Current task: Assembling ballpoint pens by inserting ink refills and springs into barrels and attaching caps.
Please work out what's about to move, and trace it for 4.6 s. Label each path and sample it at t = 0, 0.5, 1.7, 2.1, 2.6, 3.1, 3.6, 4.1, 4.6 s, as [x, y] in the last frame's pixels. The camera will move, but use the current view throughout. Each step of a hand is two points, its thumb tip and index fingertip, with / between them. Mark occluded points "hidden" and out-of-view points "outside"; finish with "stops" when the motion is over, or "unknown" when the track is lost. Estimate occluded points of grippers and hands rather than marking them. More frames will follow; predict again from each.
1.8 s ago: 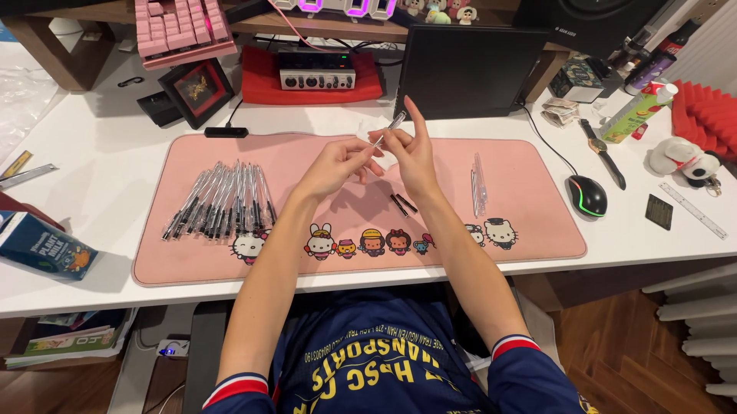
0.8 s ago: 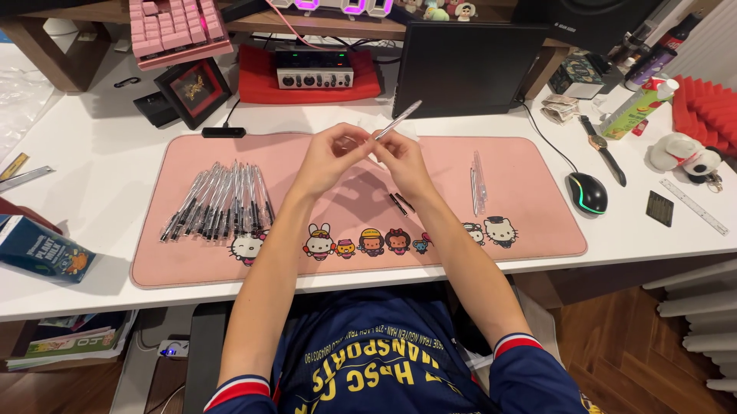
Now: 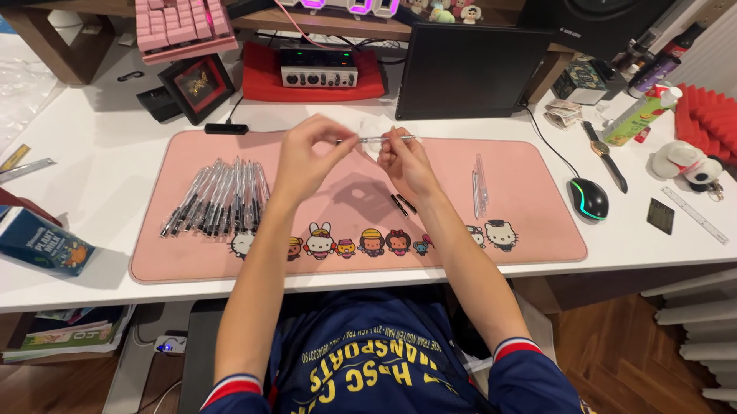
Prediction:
clear pen with black clicker: [374, 139] [243, 172] [174, 187] stops
clear pen barrel: [481, 181] [481, 181] [484, 183] [502, 135] [359, 136] [326, 119] [358, 121] [372, 138] [376, 140]
white tissue: [373, 136] [373, 136] [373, 136] [373, 136] [373, 136] [377, 138] [373, 122] [382, 125] [389, 120]
left hand: [359, 141]/[354, 131] [234, 188]/[234, 181] [311, 166]/[297, 165] [361, 152]/[355, 153] [363, 137]/[365, 138] [320, 125]/[329, 130] [353, 138]/[352, 126] [369, 155]/[367, 144] [374, 148]/[370, 144]
right hand: [393, 129]/[388, 137] [356, 175]/[344, 156] [483, 179]/[494, 181] [503, 147]/[514, 149] [364, 154]/[367, 142] [380, 153]/[386, 144] [384, 124]/[385, 120] [379, 127]/[373, 126] [402, 117]/[392, 119]

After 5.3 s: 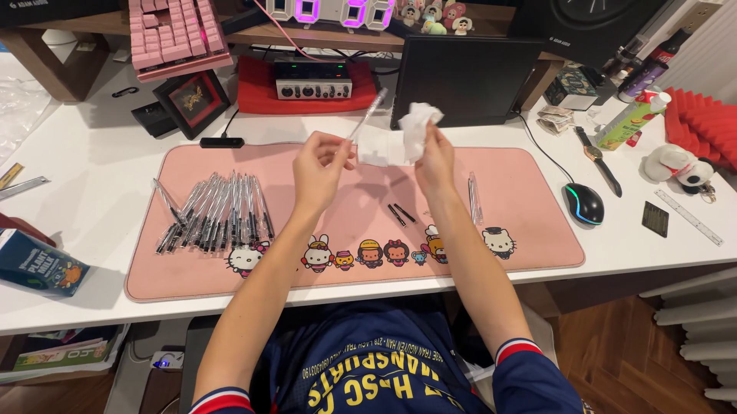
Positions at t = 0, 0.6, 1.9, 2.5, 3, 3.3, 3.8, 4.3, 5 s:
clear pen barrel: [363, 123] [371, 123] [342, 136] [350, 138] [344, 138] [344, 138] [343, 137] [327, 124] [345, 138]
white tissue: [418, 129] [369, 147] [356, 176] [369, 159] [357, 174] [366, 173] [368, 172] [367, 170] [369, 164]
left hand: [350, 144]/[345, 143] [368, 164]/[361, 162] [334, 129]/[336, 125] [349, 138]/[349, 134] [339, 134]/[341, 127] [342, 134]/[340, 127] [342, 135]/[340, 130] [336, 131]/[334, 126] [355, 150]/[349, 147]
right hand: [427, 121]/[419, 119] [375, 146]/[367, 155] [366, 157]/[351, 166] [376, 141]/[369, 155] [363, 163]/[363, 174] [364, 162]/[367, 177] [363, 158]/[371, 175] [363, 157]/[369, 174] [358, 163]/[356, 169]

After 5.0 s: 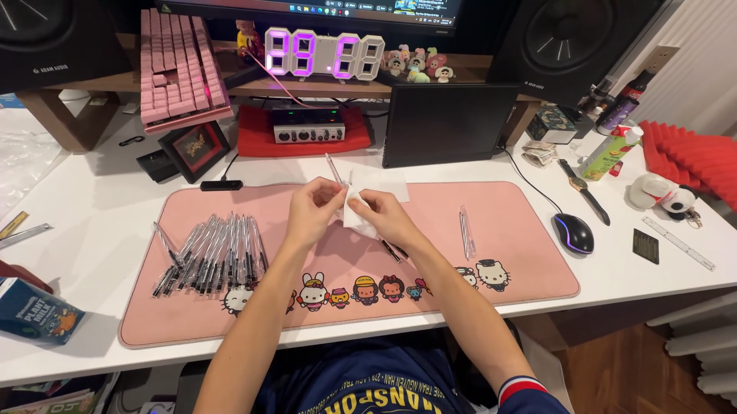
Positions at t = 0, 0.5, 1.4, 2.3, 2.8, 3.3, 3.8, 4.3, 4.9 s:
clear pen barrel: [339, 181] [311, 172] [333, 182] [341, 186] [323, 175] [330, 179] [334, 182] [349, 187] [365, 212]
white tissue: [360, 207] [367, 193] [373, 191] stops
small clear pen tip: hidden hidden hidden [409, 191] [364, 188] [369, 185] [371, 181] [380, 175] [379, 192]
left hand: [349, 192]/[343, 189] [313, 170]/[317, 170] [333, 185]/[338, 184] [341, 190]/[345, 186] [324, 175]/[325, 172] [336, 180]/[333, 174] [340, 183]/[340, 175] [355, 191]/[352, 181] [362, 224]/[366, 214]
right hand: [351, 204]/[350, 209] [367, 186]/[366, 182] [423, 236]/[424, 235] [412, 203]/[413, 197] [367, 192]/[368, 185] [375, 189]/[374, 179] [381, 184]/[376, 177] [383, 182]/[383, 164] [375, 196]/[379, 183]

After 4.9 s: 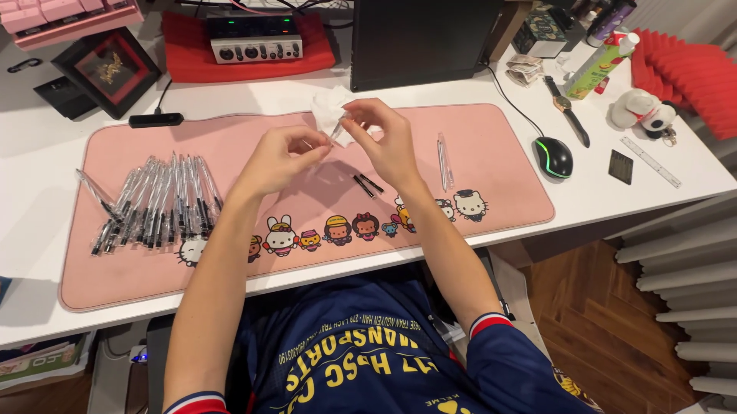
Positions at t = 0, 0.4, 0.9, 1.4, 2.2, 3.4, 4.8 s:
clear pen barrel: [329, 141] [318, 137] [315, 137] [317, 168] stops
white tissue: [332, 113] [332, 113] [332, 113] [332, 113] [332, 113] [310, 111] [309, 153]
thin ink refill: [441, 164] [441, 164] [441, 164] [423, 152] [335, 103] [317, 123] [291, 117]
small clear pen tip: [344, 117] [335, 104] [333, 103] [341, 153] hidden hidden hidden
left hand: [329, 157]/[332, 144] [320, 148]/[320, 137] [318, 147]/[319, 136] [311, 176]/[313, 170] [328, 140]/[329, 140] [323, 146]/[322, 142] [290, 103]/[298, 101]
right hand: [340, 122]/[344, 105] [446, 155]/[450, 152] [446, 163]/[446, 163] [428, 155]/[436, 153] [335, 113]/[339, 111] [318, 111]/[319, 121] [310, 138]/[311, 149]

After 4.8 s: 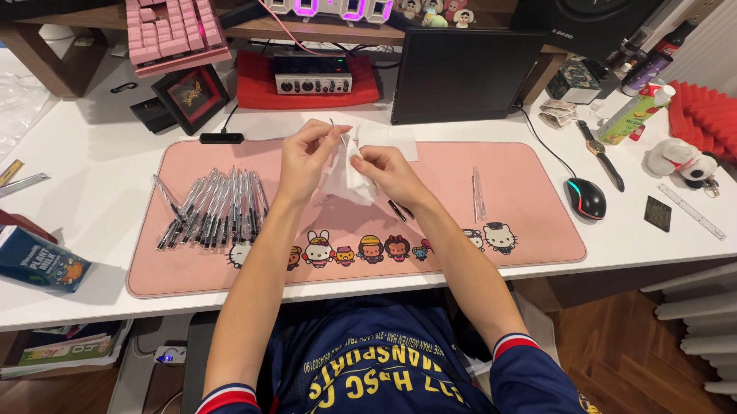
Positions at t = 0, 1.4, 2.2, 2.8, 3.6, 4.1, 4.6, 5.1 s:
clear pen barrel: [354, 184] [354, 184] [353, 181] [355, 153] [364, 157] [363, 166] [366, 162] [359, 147]
white tissue: [351, 173] [381, 138] stops
thin ink refill: [343, 139] [381, 119] [406, 132] [410, 126] [402, 130] [372, 150] hidden hidden
left hand: [341, 128]/[347, 127] [359, 154]/[355, 147] [349, 182]/[345, 179] [358, 154]/[356, 149] [368, 159]/[365, 151] [370, 165]/[367, 152] [372, 162]/[370, 153] [360, 156]/[360, 150]
right hand: [352, 160]/[352, 169] [415, 112]/[407, 109] [436, 106]/[434, 95] [447, 104]/[449, 101] [439, 104]/[440, 103] [382, 128]/[377, 124] [379, 131]/[376, 120] [422, 198]/[421, 193]

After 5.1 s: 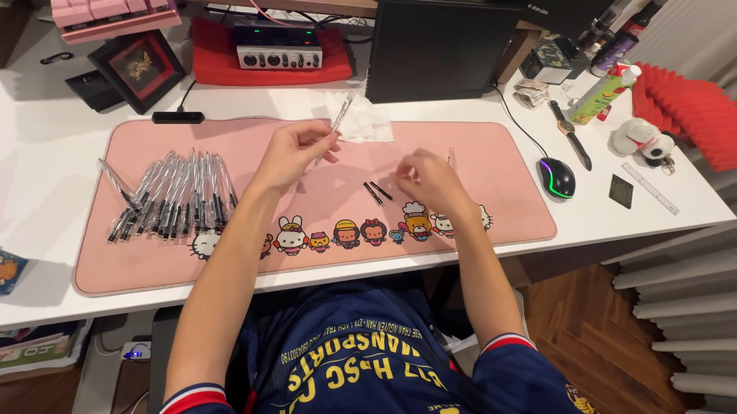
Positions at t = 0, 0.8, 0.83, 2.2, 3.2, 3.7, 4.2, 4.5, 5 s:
black pen clicker: [382, 191] [379, 187] [379, 184] [385, 103] [376, 108] [360, 115] [354, 112] [354, 107] [362, 103]
left hand: [335, 139]/[336, 132] [337, 140]/[337, 132] [337, 139]/[337, 132] [337, 146]/[338, 134] [340, 146]/[339, 136] [341, 145]/[339, 137] [340, 142]/[336, 134] [342, 142]/[338, 134] [350, 146]/[344, 137]
right hand: [400, 183]/[400, 177] [389, 195]/[394, 193] [390, 192]/[395, 190] [398, 90]/[395, 82] [389, 95]/[386, 88] [370, 104]/[364, 99] [360, 112]/[359, 92] [352, 117]/[357, 86] [348, 121]/[363, 80]

